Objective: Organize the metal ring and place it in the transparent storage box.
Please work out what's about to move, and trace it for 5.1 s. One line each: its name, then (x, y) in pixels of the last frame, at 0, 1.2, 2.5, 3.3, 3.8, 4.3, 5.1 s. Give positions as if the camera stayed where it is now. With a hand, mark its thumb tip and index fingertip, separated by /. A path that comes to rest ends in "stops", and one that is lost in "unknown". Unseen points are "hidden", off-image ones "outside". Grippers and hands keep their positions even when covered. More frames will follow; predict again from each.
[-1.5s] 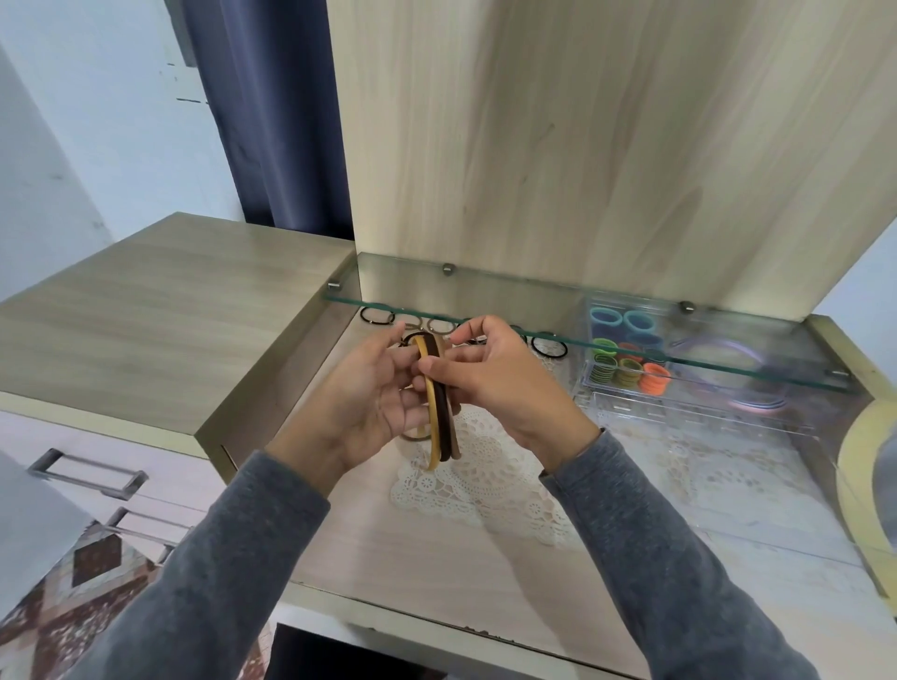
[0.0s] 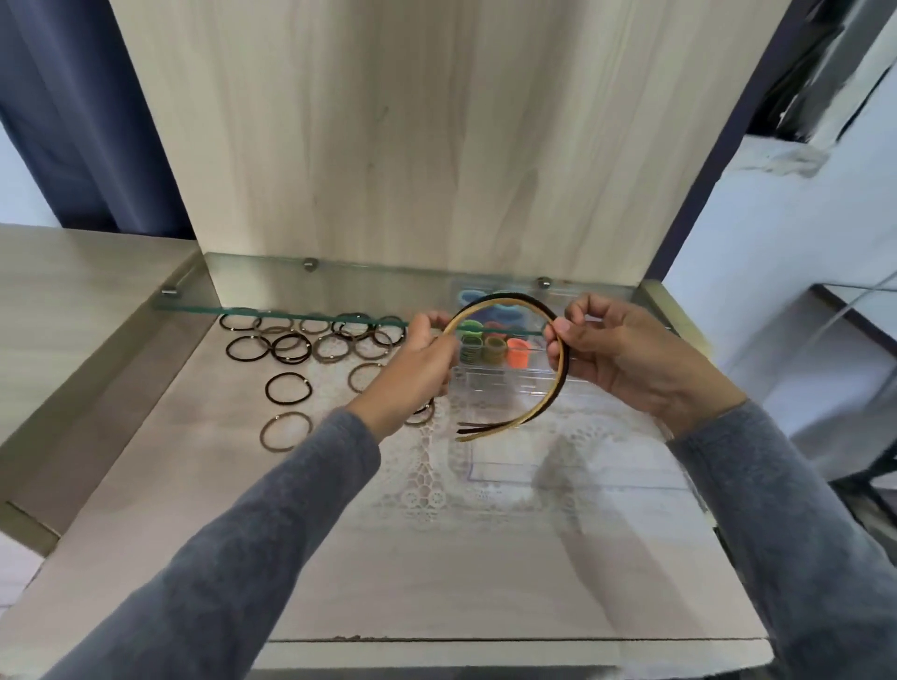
bunch of yellow, black and brown headbands: (505, 365) (564, 420) (566, 434) stops
left hand: (447, 342)/(453, 327) (530, 390)/(532, 369) (531, 396)/(530, 395) (518, 416)/(521, 409) (513, 399)/(524, 394) (515, 397)/(529, 390) (520, 405)/(527, 406)
right hand: (555, 326)/(579, 323) (613, 410)/(615, 400) (626, 416)/(601, 403) (615, 426)/(603, 410) (617, 422)/(609, 412) (623, 417)/(611, 403) (622, 429)/(613, 410)

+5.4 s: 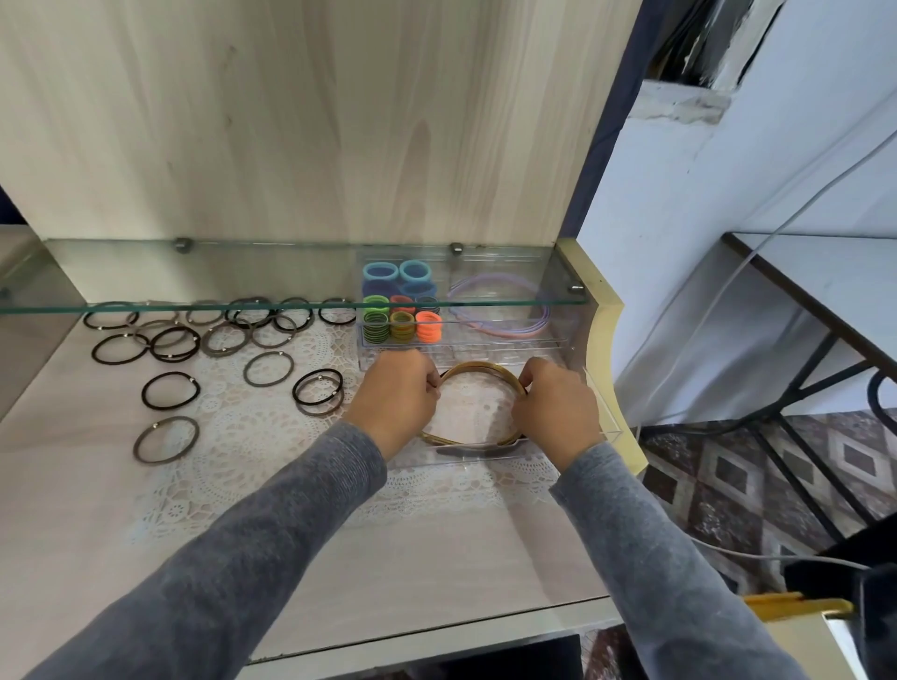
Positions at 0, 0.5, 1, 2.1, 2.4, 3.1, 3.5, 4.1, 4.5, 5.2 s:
bunch of yellow, black and brown headbands: (476, 407) (476, 409) (476, 409) (512, 404) (517, 405) (540, 405) stops
black ring with metal clasp: (171, 390) (171, 390) (171, 390) (171, 390) (171, 390) (171, 390) (172, 398) (175, 411) (211, 413) (222, 416)
black ring with metal clasp: (318, 387) (318, 387) (318, 387) (318, 387) (318, 387) (318, 387) (318, 387) (314, 383) (277, 362) (234, 395)
left hand: (431, 382)/(438, 381) (426, 385)/(435, 382) (433, 384)/(438, 380) (447, 391)/(452, 385) (444, 399)/(452, 382) (351, 370)/(375, 365) (211, 410)/(210, 405) (195, 423)/(186, 420) (213, 433)/(212, 424) (196, 425)/(206, 416)
right hand: (532, 398)/(524, 383) (530, 396)/(517, 382) (533, 401)/(504, 374) (557, 388)/(551, 395) (566, 390)/(557, 399) (440, 379)/(431, 363) (332, 429)/(315, 411) (342, 389)/(323, 391) (293, 386)/(281, 378) (244, 407)/(236, 390)

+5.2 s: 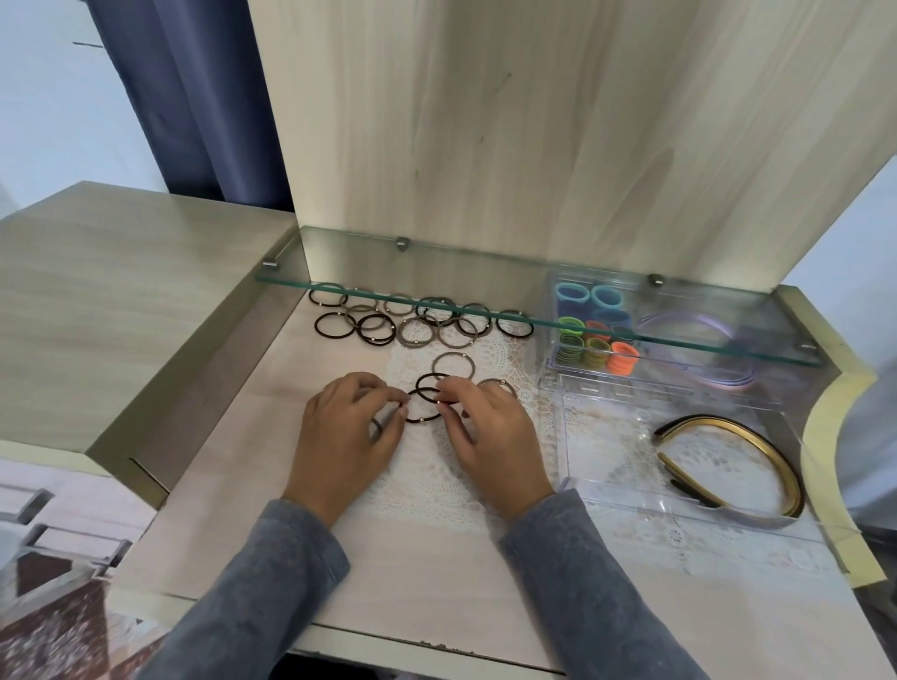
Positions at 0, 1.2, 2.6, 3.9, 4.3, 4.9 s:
black ring with metal clasp: (436, 388) (417, 403) stops
black ring with metal clasp: (376, 327) (376, 327) (390, 344) (420, 403) stops
black ring with metal clasp: (514, 324) (514, 324) (514, 324) (514, 324) (514, 324) (497, 352)
left hand: (398, 408)/(402, 400) (357, 386)/(365, 371) (376, 357)/(376, 353) (387, 405)/(404, 398) (349, 387)/(357, 347) (364, 380)/(352, 346)
right hand: (444, 402)/(441, 385) (449, 407)/(443, 381) (472, 393)/(471, 376) (471, 363)/(495, 338) (478, 341)/(504, 330) (497, 367)/(511, 347)

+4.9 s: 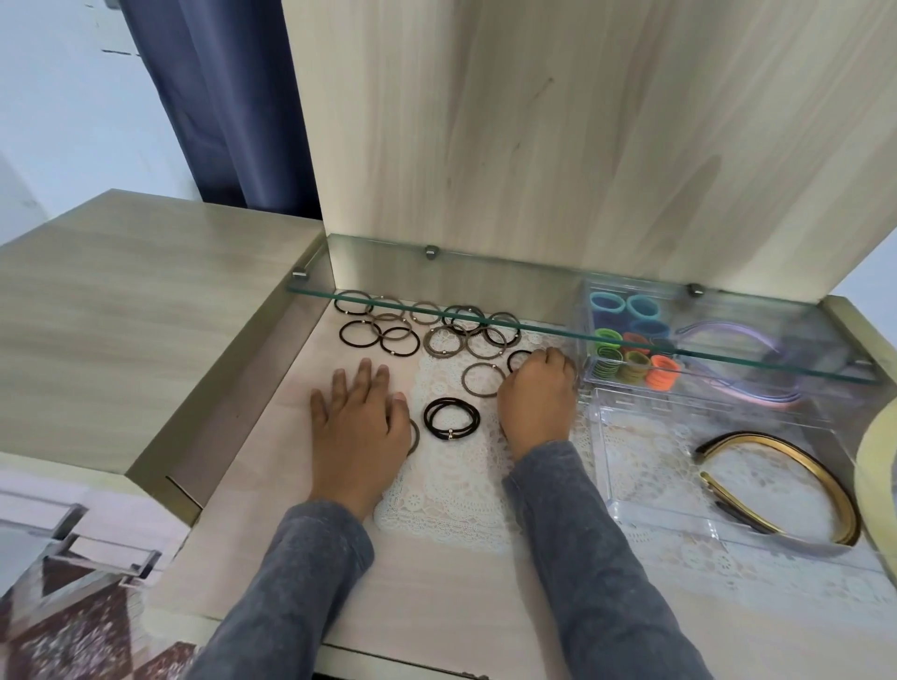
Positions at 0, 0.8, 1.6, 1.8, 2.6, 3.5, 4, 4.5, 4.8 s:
black ring with metal clasp: (526, 363) (510, 371) (455, 399) (449, 408) (453, 415) stops
black ring with metal clasp: (399, 342) (399, 342) (399, 342) (399, 342) (399, 342) (390, 345) (449, 400) (455, 412) (452, 412)
left hand: (393, 393)/(380, 358) (393, 390)/(381, 361) (394, 394)/(382, 363) (393, 394)/(381, 363) (380, 385)/(378, 364) (382, 354)/(381, 354) (438, 415)/(436, 410) (446, 428)/(449, 419) (425, 408)/(435, 395)
right hand: (528, 380)/(541, 358) (535, 373)/(539, 353) (473, 407)/(468, 402) (464, 418)/(458, 412) (504, 403)/(504, 377) (505, 396)/(512, 384) (504, 398)/(510, 389) (490, 419)/(477, 390) (477, 442)/(463, 409)

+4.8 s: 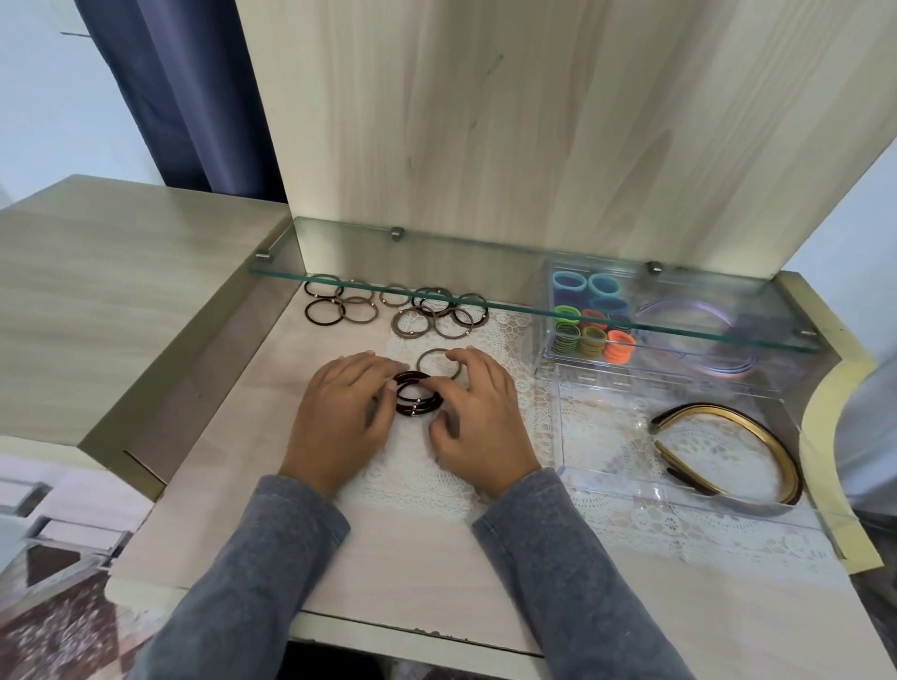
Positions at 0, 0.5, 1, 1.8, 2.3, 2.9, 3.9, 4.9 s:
black ring with metal clasp: (418, 398) (417, 401) (434, 385) (436, 375) (430, 379) (429, 382) stops
black ring with metal clasp: (416, 395) (416, 399) (432, 383) (437, 374) (431, 378) (430, 380) stops
black ring with metal clasp: (418, 394) (417, 398) (433, 381) (438, 373) (432, 376) (432, 379) stops
black ring with metal clasp: (416, 391) (415, 397) (433, 380) (442, 371) (435, 374) (434, 377) (434, 380) (437, 384)
black ring with metal clasp: (415, 388) (416, 394) (433, 377) (443, 369) (437, 373) (435, 376) (436, 379) (439, 382)
left hand: (387, 385)/(399, 372) (368, 377)/(381, 361) (367, 372)/(389, 352) (388, 357)/(447, 354) (407, 358)/(452, 352) (415, 364)/(439, 347) (421, 366)/(444, 354) (435, 369)/(455, 359)
right hand: (440, 416)/(426, 385) (434, 422)/(429, 407) (443, 394)/(444, 390) (437, 397)/(443, 384) (438, 399)/(441, 390) (441, 397)/(443, 390) (439, 397)/(446, 388) (448, 392)/(449, 392)

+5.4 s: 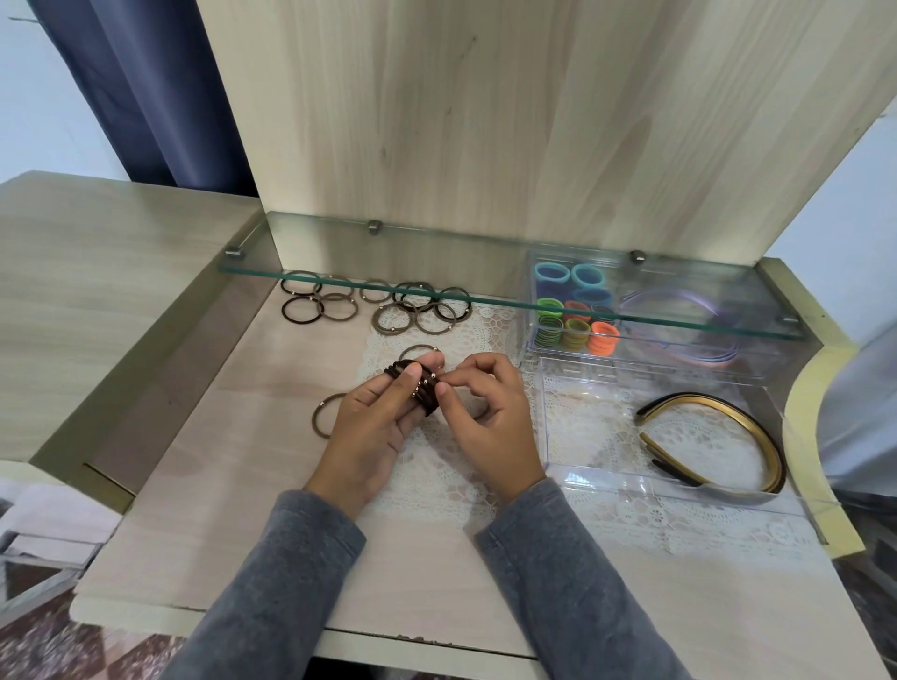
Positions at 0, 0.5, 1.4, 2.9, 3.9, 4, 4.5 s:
black ring with metal clasp: (415, 387) (413, 387) (412, 388) (488, 397) (578, 406) (575, 414) (562, 440)
black ring with metal clasp: (416, 386) (414, 385) (415, 387) (488, 395) (578, 406) (575, 414) (562, 440)
black ring with metal clasp: (418, 384) (417, 384) (416, 384) (489, 393) (578, 405) (576, 412) (562, 438)
black ring with metal clasp: (419, 381) (418, 381) (419, 383) (491, 392) (580, 405) (577, 412) (564, 439)
black ring with metal clasp: (422, 379) (423, 373) (422, 380) (493, 389) (580, 403) (577, 411) (564, 437)
left hand: (414, 371)/(436, 357) (412, 367)/(434, 357) (369, 349)/(444, 360) (490, 392)/(481, 396) (572, 386)/(556, 382) (569, 393)/(554, 383) (554, 416)/(542, 396)
right hand: (440, 382)/(433, 381) (441, 379)/(437, 376) (432, 393)/(428, 390) (508, 425)/(506, 409) (608, 444)/(608, 433) (599, 453)/(599, 442) (552, 482)/(564, 457)

